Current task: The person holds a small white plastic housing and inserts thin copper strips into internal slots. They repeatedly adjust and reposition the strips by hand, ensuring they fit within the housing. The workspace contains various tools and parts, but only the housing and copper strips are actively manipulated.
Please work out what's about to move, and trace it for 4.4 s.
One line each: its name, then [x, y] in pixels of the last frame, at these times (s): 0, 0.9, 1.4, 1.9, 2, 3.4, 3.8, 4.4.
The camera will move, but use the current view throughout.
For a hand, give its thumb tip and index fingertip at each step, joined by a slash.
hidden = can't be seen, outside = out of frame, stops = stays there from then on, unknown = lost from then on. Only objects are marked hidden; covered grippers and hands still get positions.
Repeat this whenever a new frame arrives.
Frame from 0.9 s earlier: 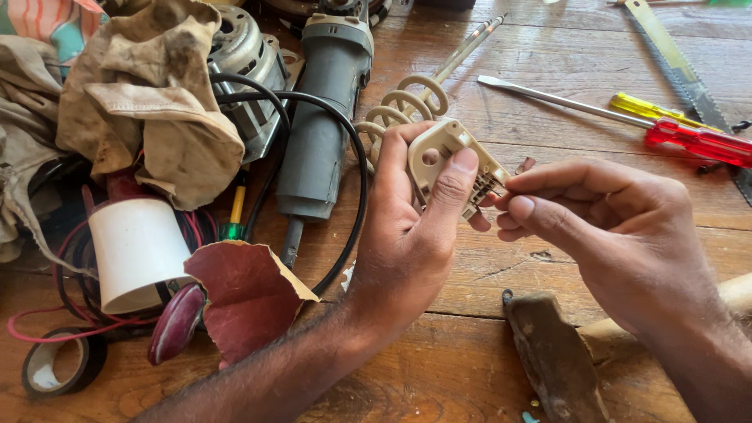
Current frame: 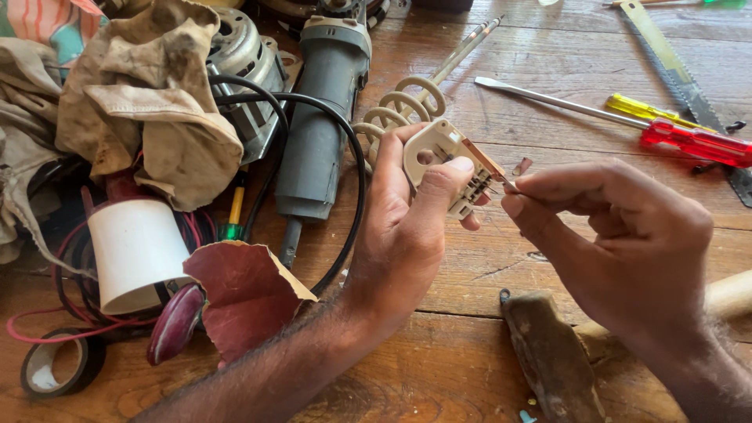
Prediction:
small white plastic housing: [448, 166] [440, 176] [446, 173] [455, 172] [453, 172] [457, 173] [463, 176] [469, 170]
thin copper strip: [486, 162] [482, 190] [492, 188] [494, 193] [492, 193] [493, 196] [497, 201] [518, 193]
left hand: [457, 160]/[457, 144] [459, 169]/[454, 150] [456, 165]/[458, 152] [458, 164]/[462, 146] [457, 162]/[461, 145] [473, 174]/[467, 151] [478, 179]/[471, 149] [479, 179]/[473, 147]
right hand: [522, 200]/[530, 183] [507, 211]/[510, 192] [509, 204]/[514, 184] [513, 209]/[514, 186] [510, 210]/[510, 186] [506, 217]/[514, 193] [511, 218]/[516, 201] [536, 201]/[552, 182]

